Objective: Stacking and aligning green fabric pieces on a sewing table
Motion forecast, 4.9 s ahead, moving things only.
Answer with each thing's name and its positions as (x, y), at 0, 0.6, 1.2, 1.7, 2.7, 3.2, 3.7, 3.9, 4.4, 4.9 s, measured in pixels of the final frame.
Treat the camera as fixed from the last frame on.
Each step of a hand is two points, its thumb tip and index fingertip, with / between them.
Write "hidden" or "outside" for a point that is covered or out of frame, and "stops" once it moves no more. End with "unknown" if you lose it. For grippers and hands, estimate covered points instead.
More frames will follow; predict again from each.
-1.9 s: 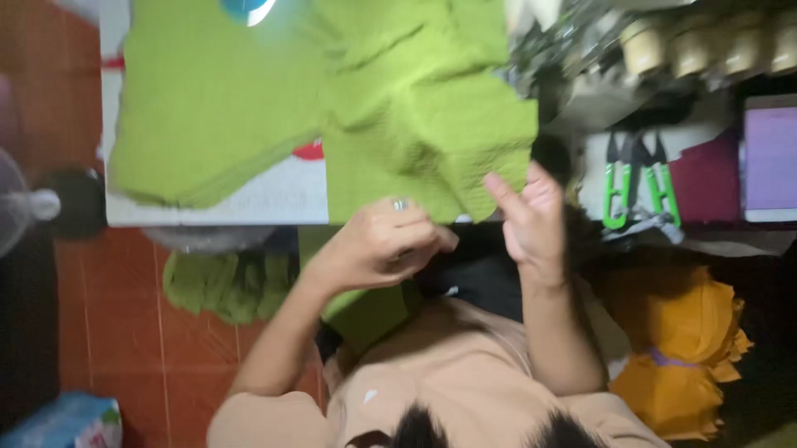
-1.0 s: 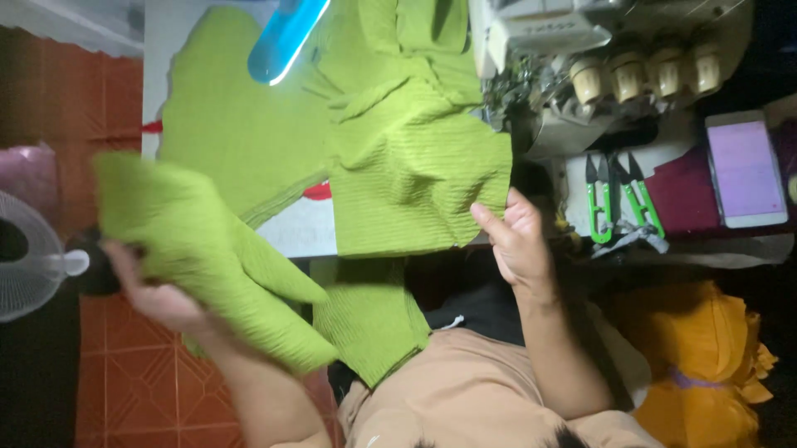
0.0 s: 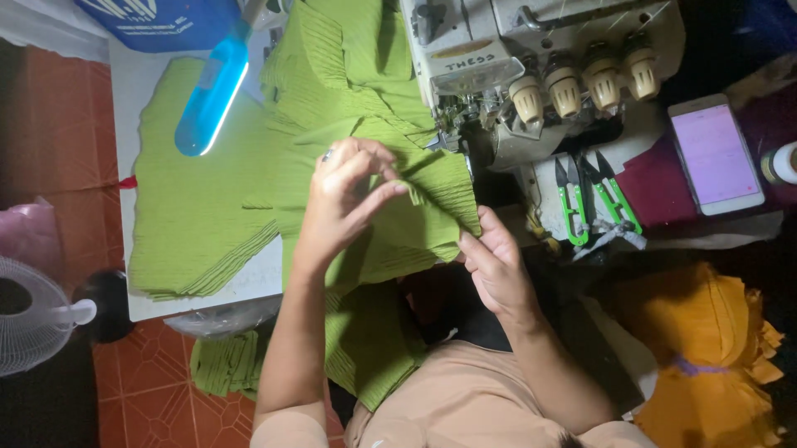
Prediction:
green ribbed fabric piece: (396, 230) (406, 230) (402, 226) (399, 217) (371, 183) (366, 69) (349, 97) stops
green ribbed fabric piece: (205, 193) (205, 193) (205, 193) (205, 193) (205, 193) (205, 193) (205, 193) (178, 193) (222, 192) (398, 221)
left hand: (409, 192)/(395, 184) (435, 172)/(430, 167) (434, 171)/(425, 161) (428, 146)/(422, 143) (413, 145)/(387, 85) (283, 48)/outside (283, 207)/(268, 209) (279, 201)/(266, 201) (217, 183)/(222, 177) (414, 229)/(420, 205)
right hand: (456, 229)/(453, 205) (511, 214)/(460, 202) (459, 229)/(456, 215) (461, 221)/(449, 232) (454, 200)/(457, 245) (451, 235)/(449, 264) (422, 254)/(423, 279) (421, 258)/(421, 284) (430, 259)/(428, 284) (476, 207)/(426, 191)

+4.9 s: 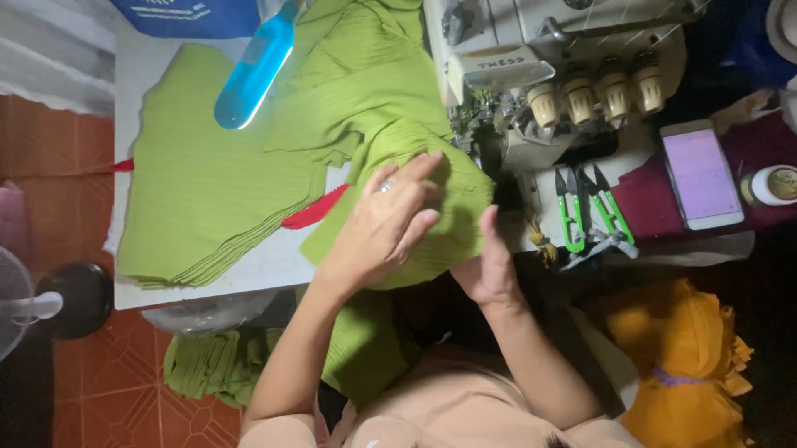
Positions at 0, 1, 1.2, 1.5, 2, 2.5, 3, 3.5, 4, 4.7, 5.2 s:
green ribbed fabric piece: (417, 212) (408, 196) (404, 198) (408, 193) (413, 192) (413, 196) (412, 193) (368, 225) (357, 233) hidden hidden
green ribbed fabric piece: (367, 342) (356, 328) (353, 336) (358, 337) (359, 337) (362, 335) (341, 320) (422, 211) (421, 219) (419, 207) (418, 211)
left hand: (435, 218)/(440, 197) (359, 401)/(360, 369) (356, 391)/(349, 386) (347, 395)/(344, 388) (331, 363)/(336, 365) (349, 383)/(346, 384) (284, 331)/(287, 328) (454, 152)/(454, 147) (466, 167)/(466, 158) (450, 140)/(447, 132) (447, 154)/(443, 147)
right hand: (491, 203)/(441, 187) (471, 213)/(469, 218) (464, 211)/(462, 216) (471, 214)/(467, 206) (467, 218)/(460, 198) (465, 217)/(462, 213) (484, 205)/(489, 220) (522, 193)/(474, 194) (492, 199)/(480, 213) (476, 209)/(470, 221) (471, 230)/(463, 244)

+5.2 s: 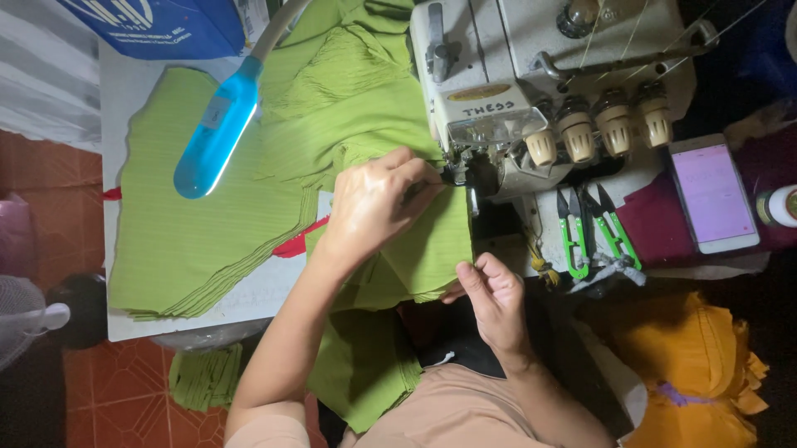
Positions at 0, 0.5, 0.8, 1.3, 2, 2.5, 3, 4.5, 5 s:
green ribbed fabric piece: (408, 246) (400, 210) (383, 212) (374, 187) (354, 108) (358, 108) (358, 108) hidden hidden
green ribbed fabric piece: (193, 212) (193, 212) (193, 212) (193, 212) (193, 212) (198, 199) (355, 296) (371, 237) (378, 240)
green ribbed fabric piece: (367, 371) (367, 371) (367, 371) (367, 371) (367, 371) (367, 371) (367, 371) (352, 361) (210, 395)
left hand: (435, 193)/(430, 186) (439, 208)/(440, 194) (443, 206)/(428, 179) (411, 230)/(348, 138) (281, 133)/(244, 89) (237, 212)/(245, 210) (248, 281)/(259, 267) (354, 421)/(348, 415) (155, 382)/(111, 356)
right hand: (464, 265)/(457, 279) (462, 240)/(457, 267) (462, 201)/(462, 243) (474, 239)/(474, 284) (462, 260)/(457, 291) (402, 290)/(402, 274) (434, 267)/(428, 255) (428, 240)/(426, 234) (445, 250)/(439, 230)

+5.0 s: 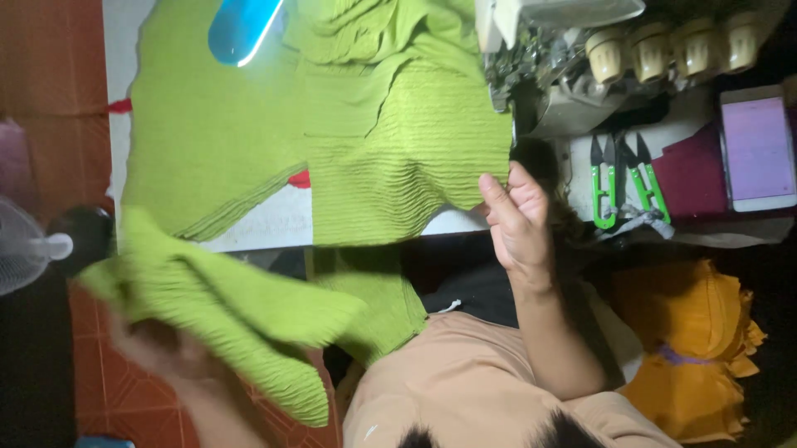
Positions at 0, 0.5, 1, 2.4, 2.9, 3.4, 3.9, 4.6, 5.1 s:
green ribbed fabric piece: (408, 168) (354, 164) (355, 141) hidden hidden hidden hidden hidden hidden
green ribbed fabric piece: (230, 311) (453, 180) (453, 175) (440, 169) (426, 132) (416, 119) (433, 27) stops
green ribbed fabric piece: (212, 131) (212, 131) (212, 131) (212, 131) (212, 131) (212, 131) (201, 122) (373, 138) (435, 179)
left hand: (178, 289)/(132, 260) (456, 173)/(458, 172) (482, 109)/(476, 107) (471, 94)/(469, 82) (494, 137)/(485, 96) (484, 75)/outside (295, 148)/(281, 151) (420, 165)/(420, 170) (461, 167)/(476, 116)
right hand: (483, 178)/(478, 158) (477, 179)/(474, 159) (479, 197)/(484, 171) (494, 194)/(501, 160) (505, 157)/(502, 126) (505, 181)/(497, 149) (475, 209)/(461, 190) (530, 179)/(465, 159) (466, 218)/(477, 184)

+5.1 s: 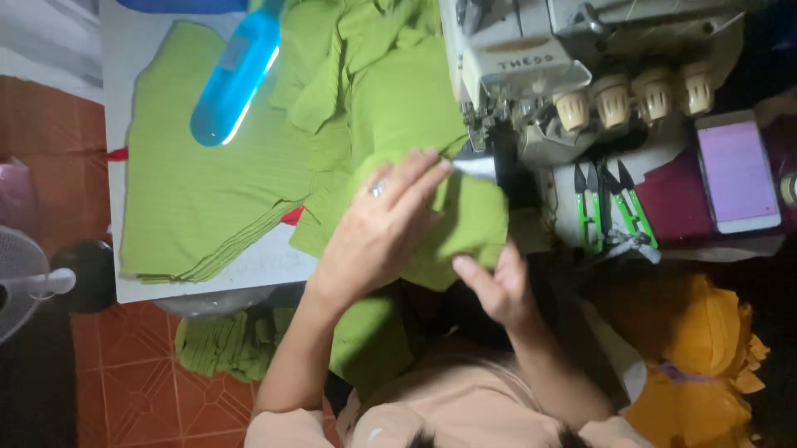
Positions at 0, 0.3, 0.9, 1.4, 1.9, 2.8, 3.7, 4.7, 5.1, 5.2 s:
green ribbed fabric piece: (417, 224) (418, 215) (408, 211) (393, 230) (402, 229) (420, 217) hidden hidden hidden hidden
green ribbed fabric piece: (370, 342) (370, 342) (370, 342) (351, 333) (358, 341) (296, 326) (423, 232) (424, 228) (430, 217) (430, 218)
left hand: (440, 215)/(450, 169) (417, 184)/(420, 160) (452, 193)/(469, 159) (375, 395)/(377, 362) (340, 380)/(343, 390) (310, 319)/(345, 316) (468, 168)/(456, 168) (466, 164)/(454, 152) (452, 170)/(450, 167) (458, 178)/(457, 165)
right hand: (451, 259)/(460, 224) (464, 235)/(513, 180) (467, 232)/(489, 191) (450, 232)/(460, 201) (467, 232)/(509, 191) (479, 228)/(485, 209) (473, 236)/(488, 205) (468, 248)/(497, 205) (468, 233)/(479, 200) (469, 229)/(480, 193)

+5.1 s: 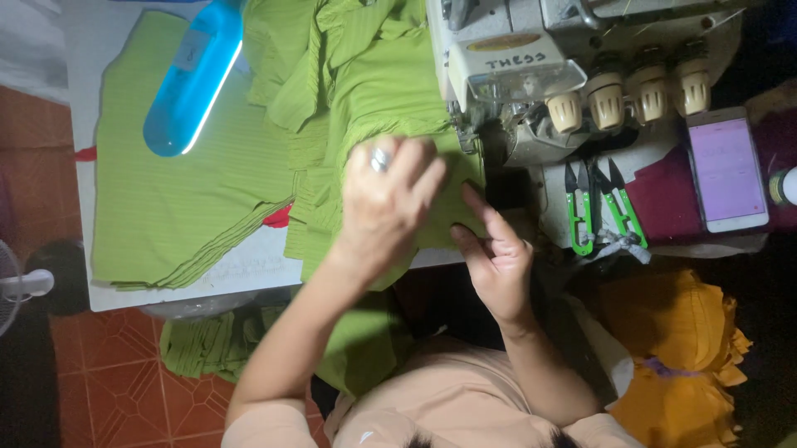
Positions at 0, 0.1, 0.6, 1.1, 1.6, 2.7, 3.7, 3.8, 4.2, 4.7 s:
green ribbed fabric piece: (417, 212) (417, 213) (388, 155) (393, 145) (387, 29) (382, 27) (382, 27) (382, 27) hidden hidden
green ribbed fabric piece: (181, 180) (181, 180) (181, 180) (181, 180) (181, 180) (173, 172) (367, 192) (368, 191) (393, 190) (380, 198)
left hand: (438, 166)/(436, 162) (445, 175)/(443, 161) (443, 151)/(423, 103) (374, 212)/(327, 104) (256, 11)/outside (213, 187)/(221, 182) (437, 202)/(448, 155) (437, 190)/(447, 142) (412, 303)/(405, 286) (348, 406)/(337, 387)
right hand: (456, 231)/(467, 195) (457, 226)/(468, 188) (462, 206)/(461, 170) (481, 226)/(472, 200) (466, 246)/(449, 231) (406, 257)/(403, 225) (441, 205)/(435, 200) (436, 215)/(436, 207) (450, 211)/(444, 206) (444, 210)/(443, 204)

